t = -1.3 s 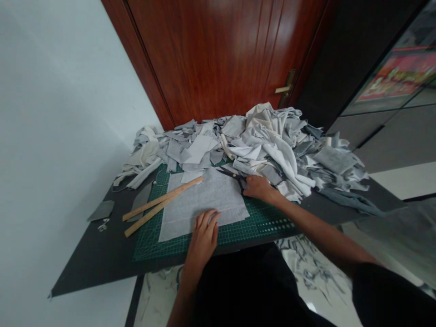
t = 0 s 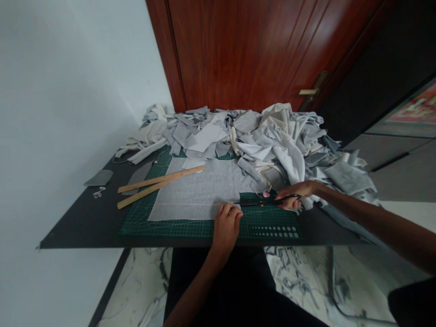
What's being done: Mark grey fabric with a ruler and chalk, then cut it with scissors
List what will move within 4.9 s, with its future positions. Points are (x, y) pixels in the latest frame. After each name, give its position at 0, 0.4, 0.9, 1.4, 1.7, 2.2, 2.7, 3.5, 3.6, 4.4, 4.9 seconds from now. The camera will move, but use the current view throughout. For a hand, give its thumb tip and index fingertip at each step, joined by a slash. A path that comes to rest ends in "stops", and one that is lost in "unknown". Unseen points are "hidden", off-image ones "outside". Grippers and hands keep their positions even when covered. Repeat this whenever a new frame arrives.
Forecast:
black tailor's scissors: (267, 203) (262, 205) (260, 207) (258, 207) (259, 208) (259, 204) stops
left hand: (240, 212)/(243, 217) (239, 212)/(242, 217) (240, 213)/(244, 215) (240, 212)/(243, 217) (223, 205)/(227, 207) (228, 203)/(230, 204) (228, 203)/(230, 206) stops
right hand: (285, 212)/(288, 205) (278, 213)/(283, 206) (275, 216)/(280, 208) (275, 216)/(278, 210) (274, 216)/(278, 210) (274, 214)/(276, 207) (273, 215)/(278, 210) stops

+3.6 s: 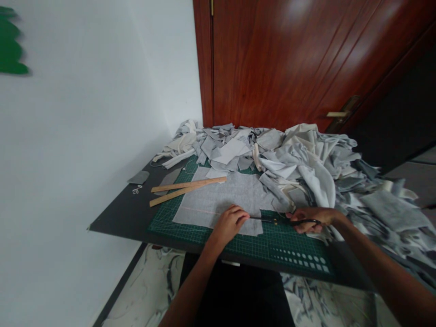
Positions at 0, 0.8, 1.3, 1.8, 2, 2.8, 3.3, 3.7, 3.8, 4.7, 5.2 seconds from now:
left hand: (248, 217)/(250, 219) (248, 217)/(250, 221) (249, 218)/(251, 221) (248, 218)/(251, 221) (248, 219)/(251, 220) (264, 244)/(266, 239) (265, 238)/(266, 240) (264, 238)/(266, 241) stops
right hand: (298, 233)/(308, 229) (297, 234)/(308, 229) (297, 234)/(306, 230) (297, 237)/(306, 232) (297, 236)/(308, 232) (296, 239)/(305, 234) (297, 239)/(306, 235) (298, 231)/(305, 229) (296, 229)/(305, 228) (308, 237)/(305, 238) (294, 229)/(294, 235)

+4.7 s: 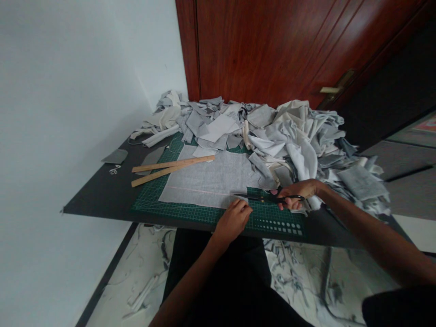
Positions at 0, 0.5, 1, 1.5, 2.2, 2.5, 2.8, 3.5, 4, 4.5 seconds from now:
black tailor's scissors: (267, 199) (258, 199) (255, 198) stops
right hand: (287, 209)/(284, 210) (276, 203)/(275, 208) (271, 204)/(269, 208) (266, 209)/(271, 206) (264, 208)/(271, 205) (264, 209)/(272, 205) (265, 210)/(273, 206) (265, 210)/(273, 206) (270, 196)/(268, 206) (272, 199)/(269, 209)

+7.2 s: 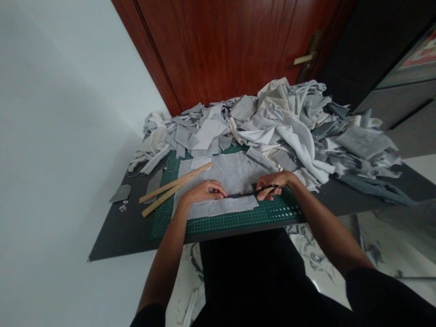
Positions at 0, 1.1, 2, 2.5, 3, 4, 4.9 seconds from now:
black tailor's scissors: (249, 193) (249, 194) (249, 193) (246, 191) (247, 191) (239, 195) (234, 195)
left hand: (226, 198)/(227, 198) (226, 197)/(225, 199) (227, 199)/(224, 200) (226, 199)/(224, 199) (226, 200)/(224, 200) (222, 186)/(227, 192) (220, 181)/(225, 189)
right hand: (259, 201)/(269, 198) (258, 200)/(269, 198) (257, 201)/(269, 198) (257, 197)/(265, 191) (258, 198)/(266, 194) (251, 202)/(257, 200) (243, 199)/(252, 200)

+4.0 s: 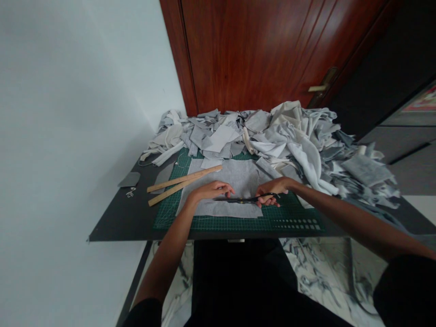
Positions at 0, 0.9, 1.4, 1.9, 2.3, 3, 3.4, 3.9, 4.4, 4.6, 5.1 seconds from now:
right hand: (259, 207)/(263, 207) (251, 204)/(258, 207) (251, 204)/(258, 206) (250, 207)/(259, 204) (251, 209)/(258, 206) (249, 209)/(257, 208) (248, 213)/(256, 211) (248, 217)/(258, 215) (248, 220)/(257, 218) stops

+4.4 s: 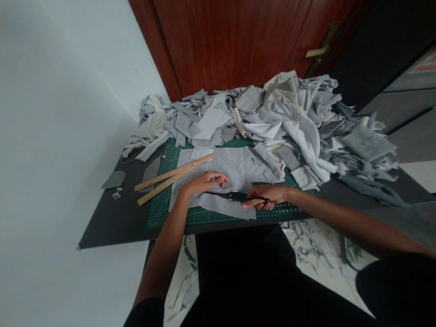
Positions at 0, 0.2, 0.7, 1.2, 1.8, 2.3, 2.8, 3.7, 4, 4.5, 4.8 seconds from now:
black tailor's scissors: (236, 197) (236, 197) (236, 197) (238, 193) (237, 193) (236, 192) (224, 193) (222, 198) stops
grey fabric sheet: (217, 174) (217, 173) (218, 174) (219, 179) (218, 180) (217, 179) (214, 179) (213, 181) stops
left hand: (226, 178)/(228, 185) (226, 178)/(228, 185) (226, 178)/(227, 184) (236, 215)/(235, 210) (242, 225)/(236, 207) stops
right hand: (243, 211)/(253, 207) (243, 212)/(252, 207) (243, 211)/(252, 206) (245, 200)/(252, 197) (247, 202)/(253, 196) (244, 193)/(250, 198) (232, 197)/(239, 199) (227, 205)/(237, 200) (226, 202)/(235, 200) (227, 206)/(237, 202) (228, 208)/(237, 202)

